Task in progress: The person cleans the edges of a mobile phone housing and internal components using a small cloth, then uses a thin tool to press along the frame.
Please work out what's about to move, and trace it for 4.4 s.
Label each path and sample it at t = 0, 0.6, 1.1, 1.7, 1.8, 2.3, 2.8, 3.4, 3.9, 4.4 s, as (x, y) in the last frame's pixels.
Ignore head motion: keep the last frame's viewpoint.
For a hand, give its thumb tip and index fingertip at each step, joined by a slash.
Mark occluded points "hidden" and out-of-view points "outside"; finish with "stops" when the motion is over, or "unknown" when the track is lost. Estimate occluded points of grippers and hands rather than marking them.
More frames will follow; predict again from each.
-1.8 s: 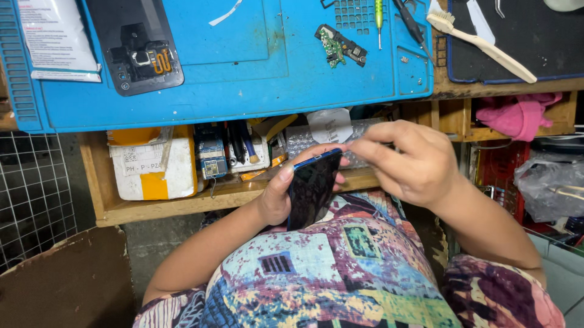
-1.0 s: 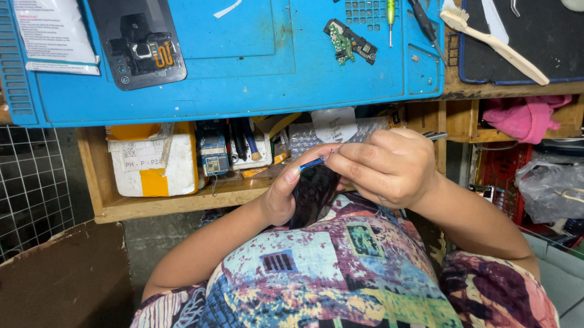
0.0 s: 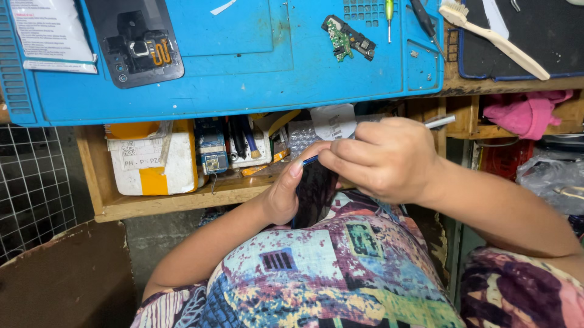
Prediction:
slim metal utility knife: (391, 138) (376, 122) (407, 138) (395, 140) (396, 141) (381, 137) (382, 137) (381, 137) (382, 137) (401, 140)
left hand: (298, 163)/(343, 151) (294, 167)/(340, 143) (281, 169)/(346, 149) (279, 169)/(342, 149) (278, 169)/(341, 151) (277, 165)/(338, 144) (279, 166)/(341, 149) (279, 168)/(341, 153) (284, 175)/(342, 155) (288, 174)/(342, 155)
right hand: (333, 180)/(323, 155) (338, 160)/(324, 156) (415, 136)/(385, 107) (393, 146)/(383, 117) (393, 145)/(384, 119) (368, 148)/(353, 137) (359, 152)/(350, 144) (353, 154)/(349, 145) (361, 171)/(350, 149) (371, 158)/(350, 148)

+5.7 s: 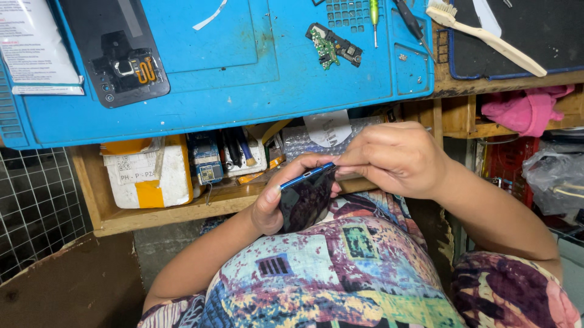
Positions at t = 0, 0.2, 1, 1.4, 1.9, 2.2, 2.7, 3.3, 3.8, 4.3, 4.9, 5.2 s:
blue-edged smartphone: (306, 197) (305, 196) (306, 194) (304, 193) (298, 190) (295, 190) (295, 189) (290, 185) stops
slim metal utility knife: (388, 146) (388, 144) (387, 145) (390, 150) (395, 94) (384, 74) (365, 41) outside outside outside (541, 8) (541, 8)
left hand: (273, 188)/(333, 160) (271, 186)/(331, 159) (274, 185)/(332, 154) (273, 180)/(329, 150) (259, 164)/(318, 138) (255, 161)/(315, 135) (255, 160)/(314, 134) (242, 158)/(303, 129) (236, 159)/(296, 126) (238, 155)/(298, 126) stops
right hand: (348, 170)/(343, 162) (344, 173)/(347, 160) (337, 171)/(346, 165) (336, 175)/(343, 168) (310, 102)/(327, 97) (268, 74)/(266, 65) (305, 65)/(287, 58) (268, 67)/(268, 57) (363, 167)/(357, 153) (505, 3)/outside (401, 37)/(387, 27) (418, 86)/(420, 77)

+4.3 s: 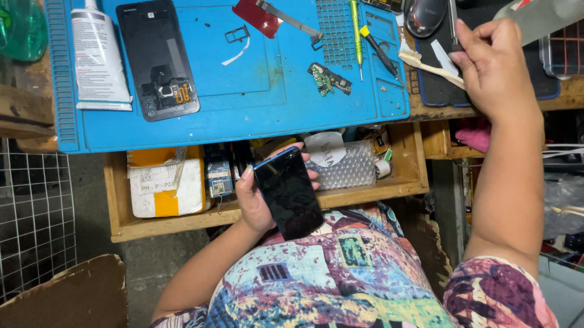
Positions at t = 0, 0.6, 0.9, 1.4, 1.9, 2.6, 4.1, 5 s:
slim metal utility knife: (488, 43) (480, 58) stops
white printed paper card: (326, 149) (326, 149) (326, 149) (321, 148) (358, 158) (351, 153) (341, 163) (337, 178)
left hand: (246, 164)/(297, 144) (247, 169)/(300, 146) (248, 167)/(300, 146) (249, 165)/(300, 145) (255, 167)/(305, 148) (264, 166)/(312, 148) (264, 169)/(313, 152) (266, 169)/(312, 153)
right hand: (453, 54)/(457, 25) (377, 72)/(366, 65) (393, 109)/(394, 102) (331, 161)/(338, 148) (348, 162)/(339, 148) (333, 156)/(327, 145) (316, 154)/(318, 146) (316, 169)/(320, 154)

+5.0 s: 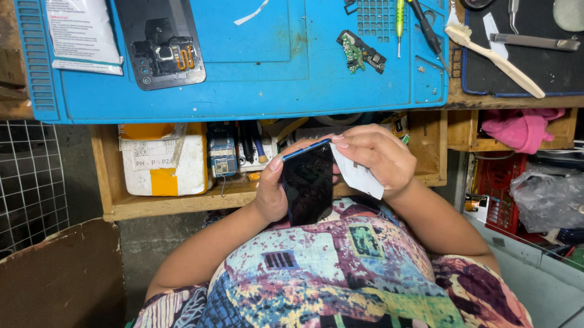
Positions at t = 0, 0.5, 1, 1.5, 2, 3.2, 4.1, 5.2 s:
white printed paper card: (358, 173) (362, 165) (366, 148) (364, 155) (366, 153) (359, 173) (363, 163) (366, 164)
left hand: (277, 156)/(327, 138) (278, 154)/(330, 137) (278, 155)/(328, 138) (278, 157)/(327, 140) (281, 159)/(328, 143) (285, 161)/(330, 148) (287, 157)/(329, 148) (288, 160)/(331, 152)
right hand: (333, 159)/(341, 144) (339, 155)/(343, 143) (345, 146)/(339, 136) (335, 149)/(340, 138) (341, 148)/(339, 138) (329, 167)/(336, 150) (327, 168)/(337, 145) (336, 159)/(343, 146)

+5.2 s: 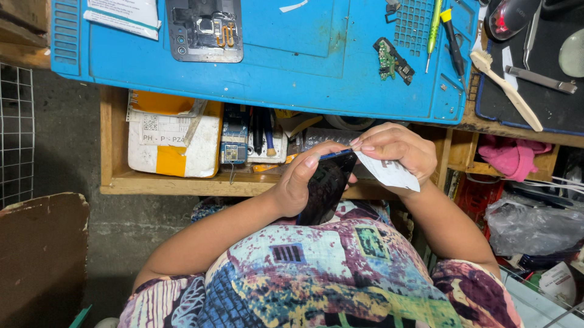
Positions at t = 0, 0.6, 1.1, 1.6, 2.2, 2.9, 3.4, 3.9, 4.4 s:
blue-edged smartphone: (327, 186) (327, 191) (325, 186) (318, 152) (310, 140) (295, 144) (315, 177) (306, 171) (311, 177)
slim metal utility knife: (540, 79) (540, 79) (540, 79) (540, 79) (540, 79) (540, 79) (540, 79) (540, 79) (526, 76)
white printed paper card: (389, 170) (403, 165) (411, 165) (445, 144) (366, 98) (409, 121) (412, 148) (376, 158) (371, 146)
left hand: (313, 156)/(349, 155) (312, 163)/(349, 163) (303, 154)/(346, 148) (298, 143)/(329, 93) (309, 101)/(323, 64) (253, 82)/(323, 76) (285, 129)/(341, 130) (262, 130)/(316, 116) (275, 144)/(325, 131)
right hand: (358, 162)/(368, 151) (374, 171)/(369, 159) (380, 159)/(381, 149) (408, 127)/(414, 111) (350, 91)/(343, 71) (378, 108)/(391, 104) (379, 145)/(379, 124) (368, 177)/(372, 145) (523, 93)/(521, 77)

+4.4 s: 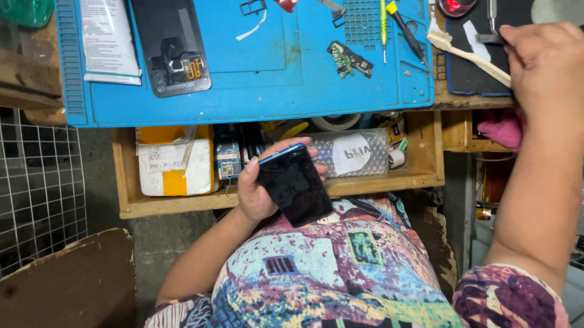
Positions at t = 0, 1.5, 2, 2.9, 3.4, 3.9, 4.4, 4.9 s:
blue-edged smartphone: (295, 185) (293, 187) (292, 189) (312, 189) (318, 190) (321, 192) (321, 192) (307, 188)
slim metal utility knife: (516, 40) (350, 149) (347, 150) (406, 116) (409, 122) (395, 111) (398, 112) (385, 141)
left hand: (250, 159)/(304, 139) (250, 175)/(306, 155) (253, 177)/(308, 156) (297, 165)/(334, 156) (307, 166)/(340, 157) (314, 168)/(342, 160) (311, 170)/(342, 160) (283, 160)/(324, 151)
right hand: (519, 58)/(510, 42) (316, 157)/(312, 149) (319, 158)/(313, 151) (365, 148)/(349, 139) (365, 151)/(349, 143) (371, 158)/(357, 152) (373, 150)/(352, 151) (357, 159)/(337, 150)

